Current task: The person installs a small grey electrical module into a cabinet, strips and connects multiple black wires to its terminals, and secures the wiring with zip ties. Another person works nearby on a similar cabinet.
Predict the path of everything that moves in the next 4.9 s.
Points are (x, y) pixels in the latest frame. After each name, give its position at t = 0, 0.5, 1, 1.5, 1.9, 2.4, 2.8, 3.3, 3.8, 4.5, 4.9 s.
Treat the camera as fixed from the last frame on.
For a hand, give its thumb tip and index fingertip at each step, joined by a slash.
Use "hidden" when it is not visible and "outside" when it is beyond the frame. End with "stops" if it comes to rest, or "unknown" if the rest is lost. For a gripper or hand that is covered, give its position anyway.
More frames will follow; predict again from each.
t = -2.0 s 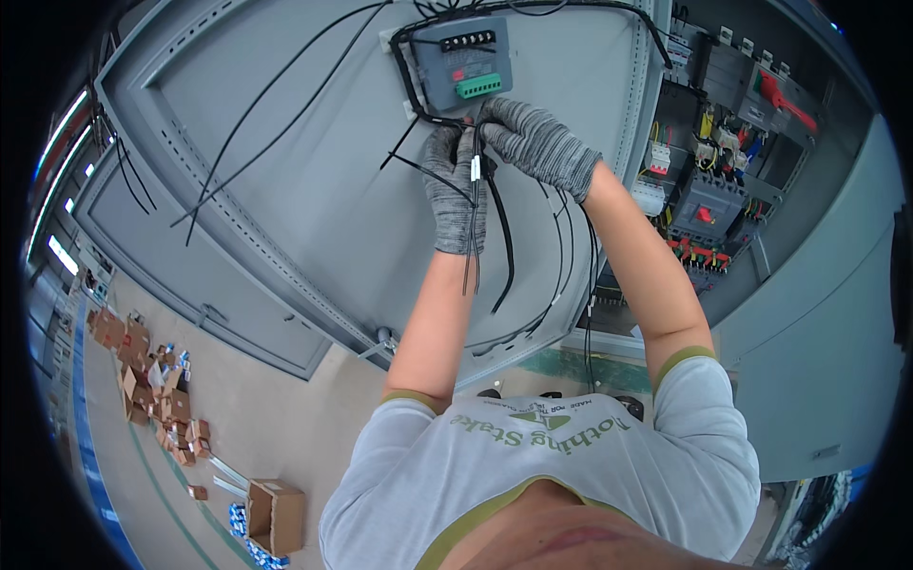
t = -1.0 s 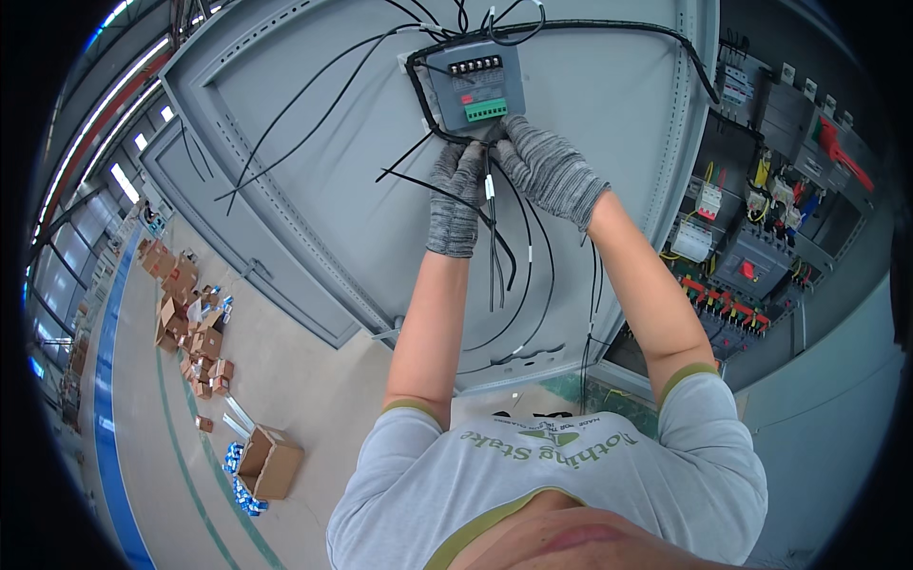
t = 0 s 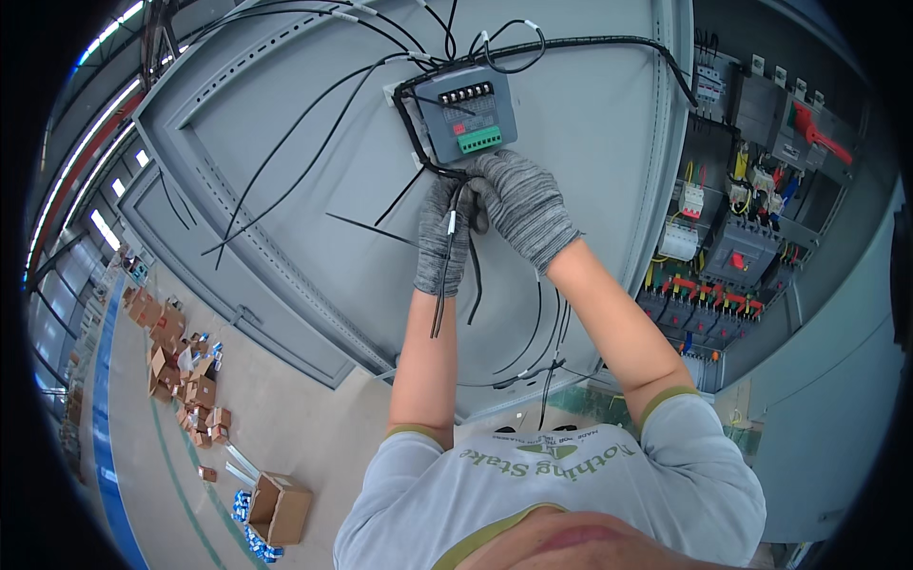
left hand: (470, 182)/(476, 176) (469, 183)/(473, 174) (456, 177)/(473, 189) (465, 176)/(478, 186) (464, 178)/(478, 182) (459, 177)/(473, 178) (457, 190)/(468, 184) (461, 196)/(455, 188) (459, 192)/(446, 192) (493, 219)/(481, 194) (465, 192)/(464, 180)

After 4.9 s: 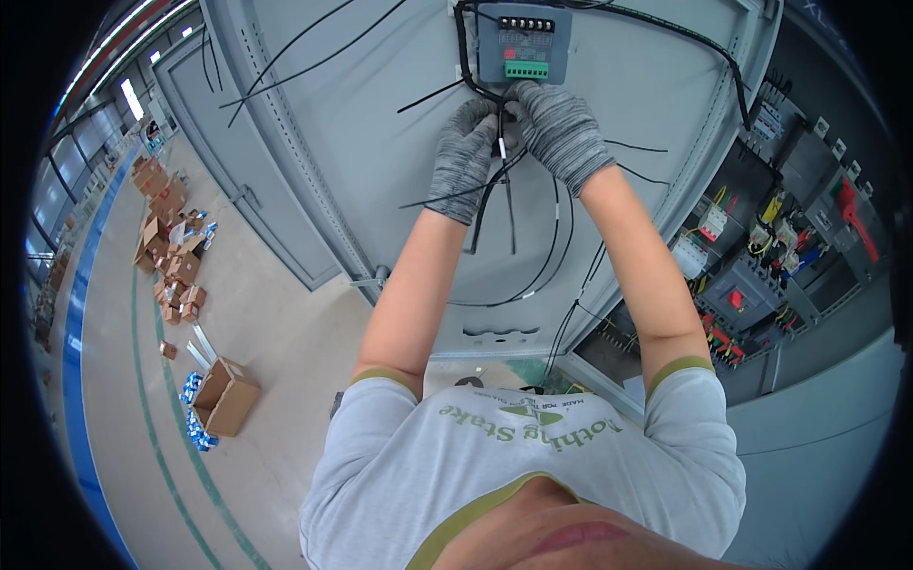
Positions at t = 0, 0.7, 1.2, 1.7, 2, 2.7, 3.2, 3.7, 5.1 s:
bundle of black wires: (502, 114) (505, 115) (514, 114) (515, 118) (517, 116) (522, 113) (520, 115) (515, 108) (509, 105)
left hand: (498, 120)/(501, 109) (500, 116)/(505, 104) (505, 117)/(504, 112) (503, 118)/(505, 107) (504, 118)/(507, 106) (526, 118)/(517, 94) (510, 121)/(507, 112) (506, 117)/(513, 112) (491, 99)/(489, 99)
right hand: (516, 107)/(518, 102) (518, 108)/(517, 100) (518, 109)/(518, 99) (514, 119)/(520, 113) (517, 117)/(529, 102) (528, 108)/(535, 92) (527, 115)/(534, 99) (523, 110)/(535, 100) (512, 102)/(515, 94)

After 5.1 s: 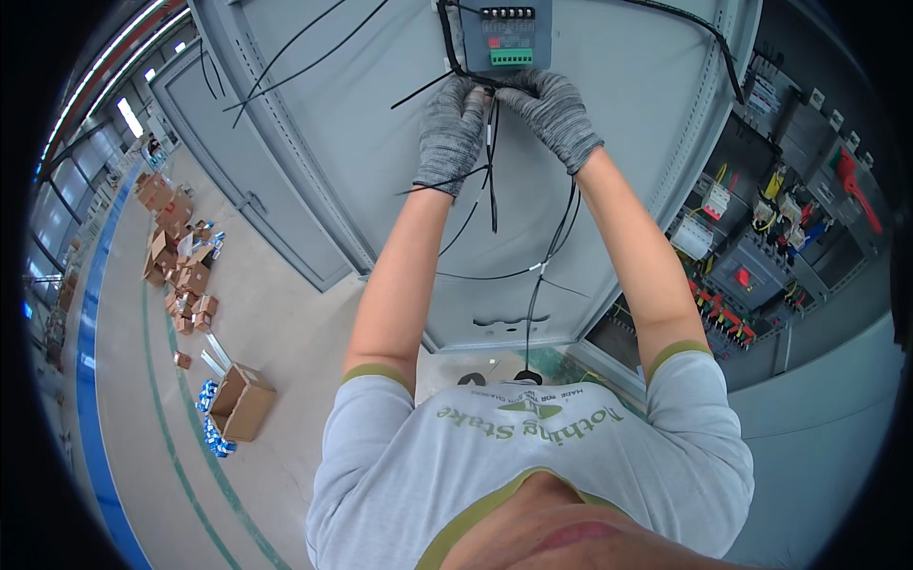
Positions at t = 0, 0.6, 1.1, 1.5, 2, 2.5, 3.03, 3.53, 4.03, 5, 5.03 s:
bundle of black wires: (496, 94) (499, 99) (520, 114) (516, 112) (526, 118) (528, 118) (539, 130) (544, 127) (547, 146) stops
left hand: (478, 90)/(477, 90) (589, 236)/(593, 217) (504, 110)/(493, 102) (515, 114)/(517, 102) (501, 101)/(515, 89) (508, 103)/(516, 94) (507, 100)/(520, 90) (513, 99)/(521, 93) (498, 97)/(503, 89) (488, 94)/(496, 83) (486, 93)/(495, 83)
right hand: (499, 91)/(502, 83) (502, 92)/(509, 90) (504, 94)/(497, 92) (518, 96)/(512, 85) (543, 119)/(536, 104) (529, 123)/(542, 107) (546, 131)/(547, 134) (572, 168)/(578, 176) (592, 202)/(594, 213) (601, 210)/(603, 212) (599, 211)/(601, 211)

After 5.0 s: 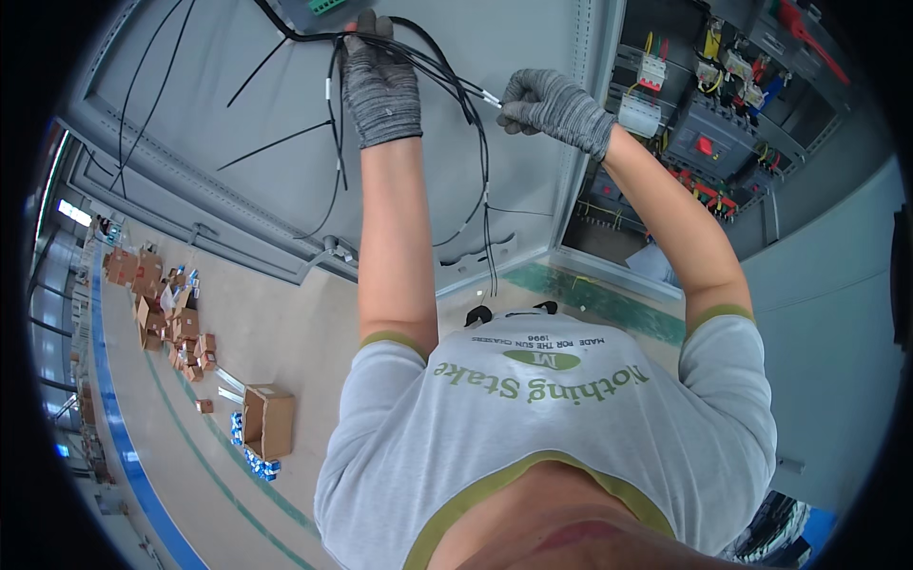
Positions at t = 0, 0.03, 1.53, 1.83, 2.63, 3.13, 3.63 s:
bundle of black wires: (425, 63) (424, 62) (374, 48) (369, 52) (380, 40) (403, 37) (423, 38)
left hand: (343, 38)/(350, 25) (341, 38)/(349, 25) (366, 55)/(383, 53) (357, 65)/(361, 51) (357, 44)/(355, 28) (361, 39)/(371, 29) (357, 33)/(371, 27)
right hand: (505, 108)/(509, 109) (504, 109)/(508, 109) (370, 36)/(362, 21) (376, 37)/(361, 27) (353, 22)/(368, 30) (373, 30)/(387, 45) (455, 25)/(456, 44)

